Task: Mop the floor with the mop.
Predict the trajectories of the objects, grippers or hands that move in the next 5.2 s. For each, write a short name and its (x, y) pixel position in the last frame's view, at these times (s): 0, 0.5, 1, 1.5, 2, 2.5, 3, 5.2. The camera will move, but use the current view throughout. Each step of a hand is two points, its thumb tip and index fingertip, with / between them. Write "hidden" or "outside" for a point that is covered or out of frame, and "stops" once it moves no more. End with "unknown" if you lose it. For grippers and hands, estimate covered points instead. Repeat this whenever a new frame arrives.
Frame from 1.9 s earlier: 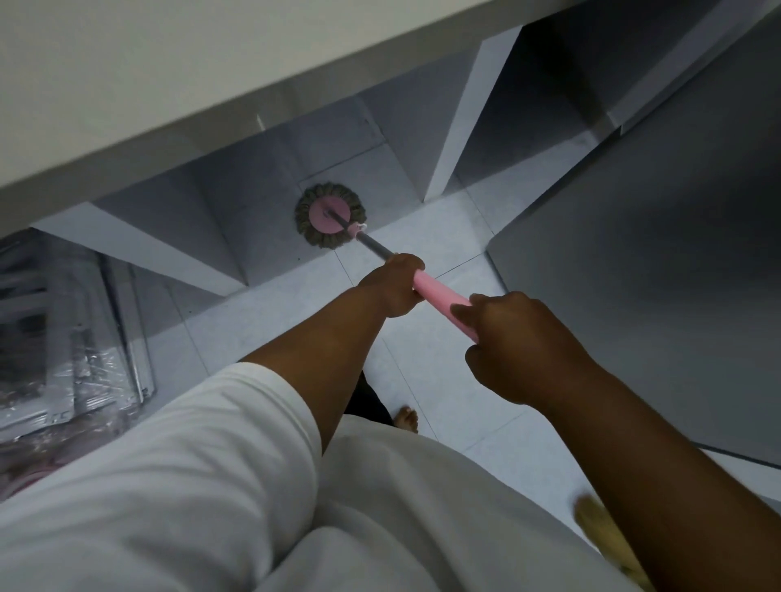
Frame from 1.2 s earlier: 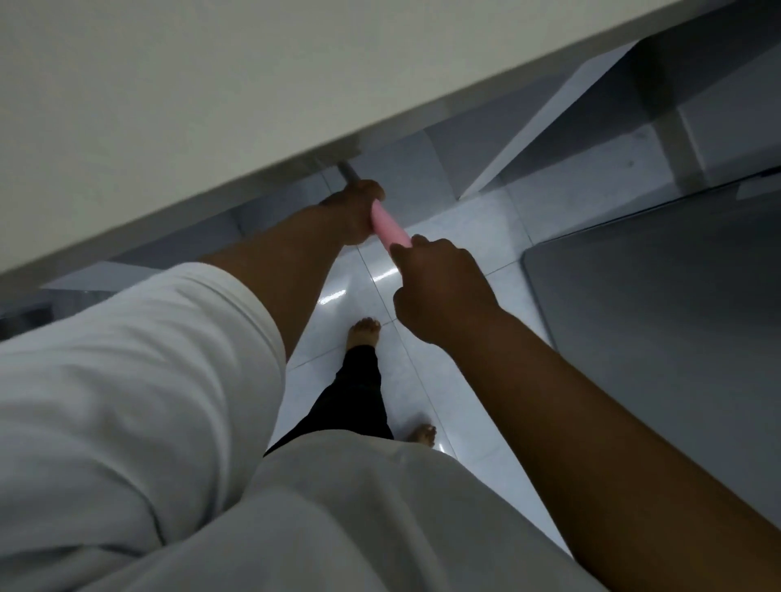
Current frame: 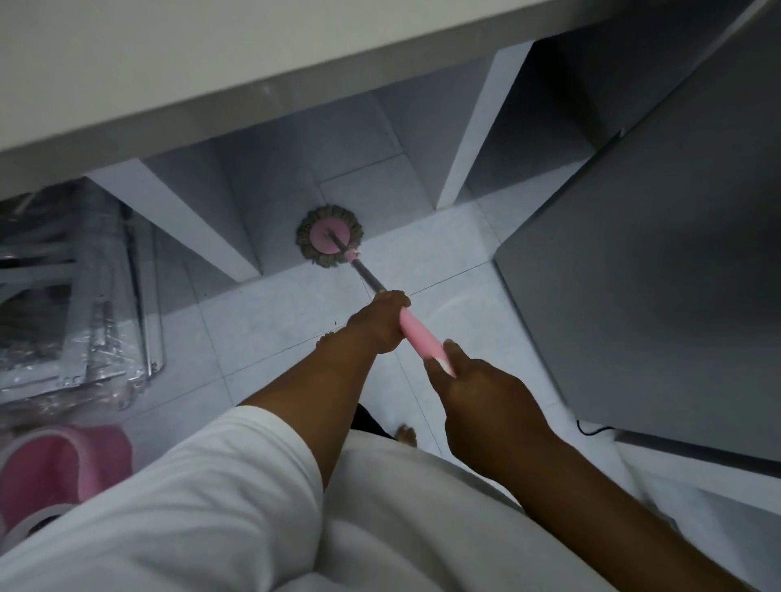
pink-handled spin mop: (371, 280) (316, 195) (286, 142) (312, 254) (315, 319) (265, 222) (217, 152) (228, 183)
left hand: (402, 330)/(407, 301) (351, 246)/(358, 224) (317, 201)/(323, 179) (350, 305)/(356, 277) (355, 358)/(358, 327) (308, 277)/(316, 249) (250, 203)/(259, 182) (258, 313)/(266, 305)
right hand: (455, 406)/(428, 349) (370, 274)/(357, 229) (319, 209)/(321, 170) (384, 356)/(373, 312) (390, 438)/(377, 392) (315, 306)/(313, 269) (232, 210)/(238, 182) (205, 201)/(203, 170)

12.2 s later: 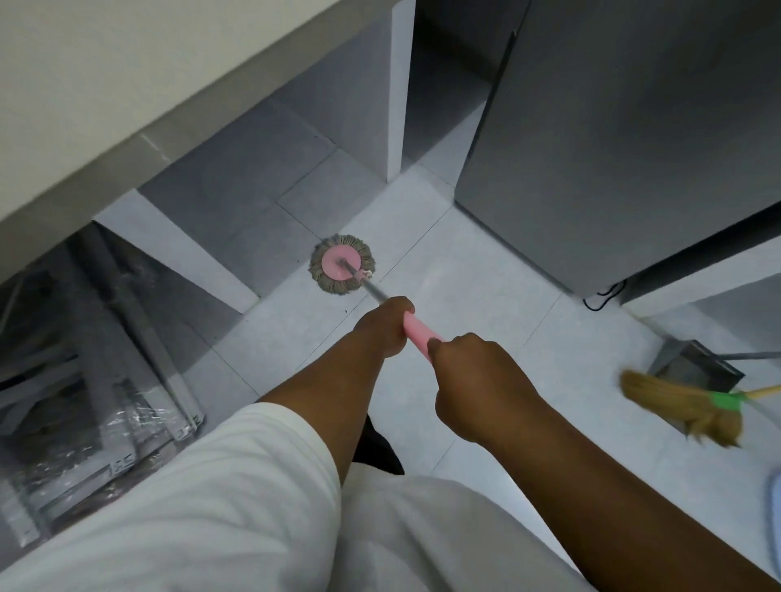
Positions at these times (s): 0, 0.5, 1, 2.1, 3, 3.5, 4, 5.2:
pink-handled spin mop: (379, 294) (332, 206) (378, 303) (345, 158) (404, 319) (403, 241) (405, 174) (360, 288)
left hand: (407, 321)/(403, 309) (365, 237)/(372, 231) (406, 340)/(415, 326) (365, 204)/(369, 203) (407, 371)/(426, 364) (397, 293)/(417, 287) (396, 229)/(414, 225) (346, 335)/(367, 343)
right hand: (458, 375)/(443, 362) (397, 239)/(379, 218) (463, 402)/(431, 361) (358, 202)/(363, 191) (403, 458)/(408, 424) (378, 325)/(389, 307) (365, 227)/(384, 221) (267, 369)/(295, 358)

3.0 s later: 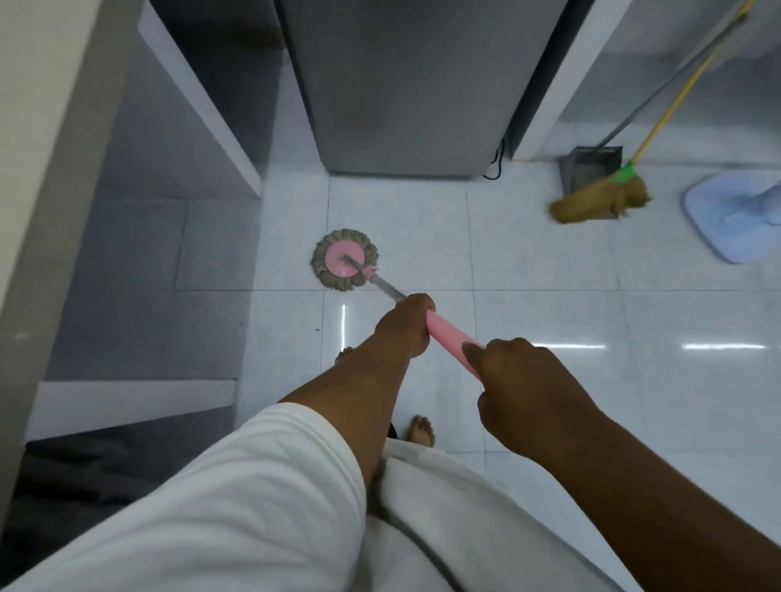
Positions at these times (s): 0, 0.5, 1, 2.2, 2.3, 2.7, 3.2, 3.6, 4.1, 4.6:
pink-handled spin mop: (393, 292) (337, 233) (289, 176) (337, 297) (338, 272) (349, 193) (375, 291) (382, 355) (410, 258) (429, 224)
left hand: (422, 329)/(430, 313) (362, 279)/(373, 261) (316, 228)/(327, 214) (353, 344)/(373, 335) (353, 321)/(373, 313) (355, 243)/(374, 235) (382, 333)/(400, 327) (387, 393)/(406, 389) (409, 304)/(427, 301) (424, 267)/(441, 259)
right hand: (489, 388)/(471, 362) (383, 312)/(378, 291) (300, 245)/(310, 228) (331, 418)/(343, 391) (331, 380)/(342, 358) (341, 264)/(350, 255) (373, 402)/(381, 382) (350, 533)/(376, 476) (396, 366)/(416, 329) (423, 315)/(444, 289)

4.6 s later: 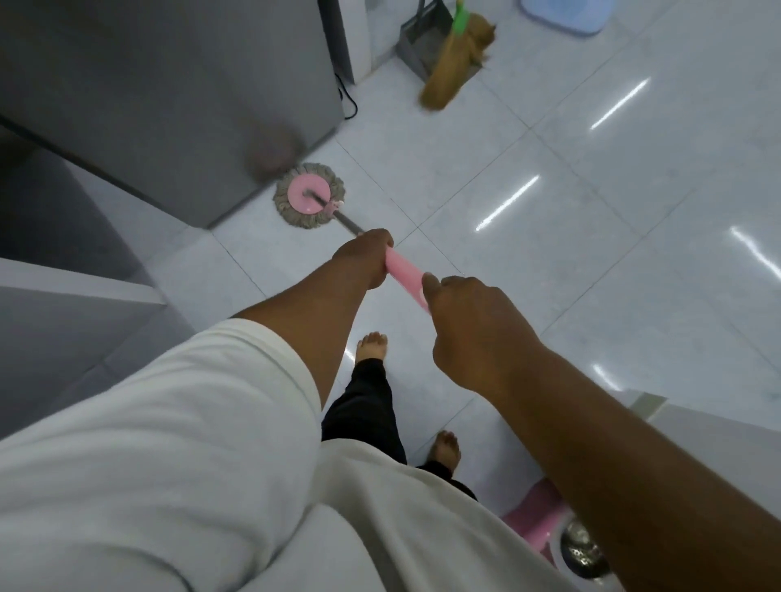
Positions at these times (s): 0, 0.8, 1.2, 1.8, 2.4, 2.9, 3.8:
pink-handled spin mop: (355, 228) (468, 337) (426, 232) (414, 173) (546, 293) (497, 215) (454, 114)
left hand: (379, 264)/(387, 243) (482, 357)/(486, 334) (440, 277)/(450, 254) (431, 213)/(435, 203) (543, 319)/(547, 301) (501, 254)/(505, 247) (451, 166)/(463, 151)
right hand: (432, 330)/(429, 287) (566, 492)/(563, 440) (500, 351)/(496, 300) (488, 272)/(478, 225) (714, 434)/(678, 391) (598, 329)/(579, 288) (526, 194)/(516, 160)

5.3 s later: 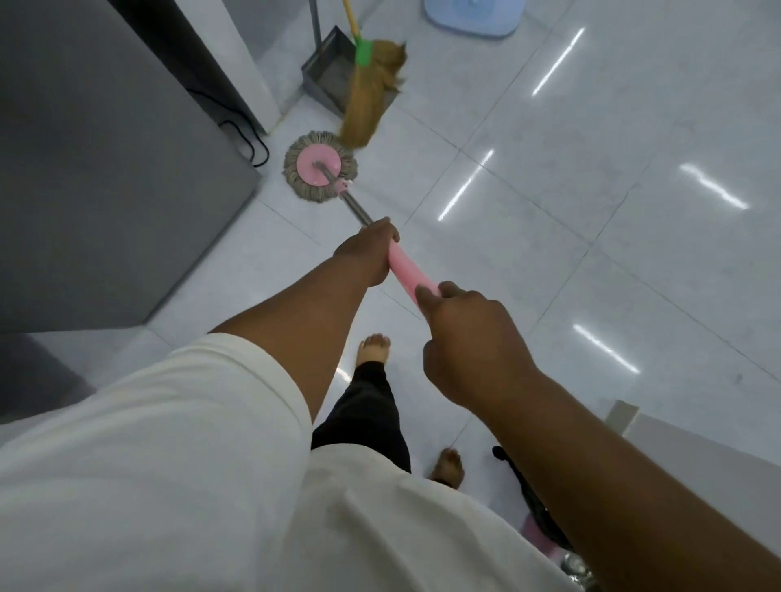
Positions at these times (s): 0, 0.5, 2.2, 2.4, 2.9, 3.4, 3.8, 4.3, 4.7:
pink-handled spin mop: (362, 216) (349, 240) (371, 224) (352, 295) (299, 507) (328, 446) (414, 291) (414, 310) (347, 494)
left hand: (379, 256)/(396, 239) (366, 281)/(383, 262) (386, 264)/(394, 264) (356, 336)/(380, 327) (313, 513)/(341, 505) (325, 458)/(353, 453) (408, 324)/(428, 322) (408, 344)/(412, 334) (349, 497)/(373, 491)
right hand: (433, 340)/(423, 294) (407, 374)/(400, 320) (345, 362)/(369, 315) (317, 462)/(340, 408) outside outside (359, 426)/(392, 399) (352, 450)/(382, 422) outside

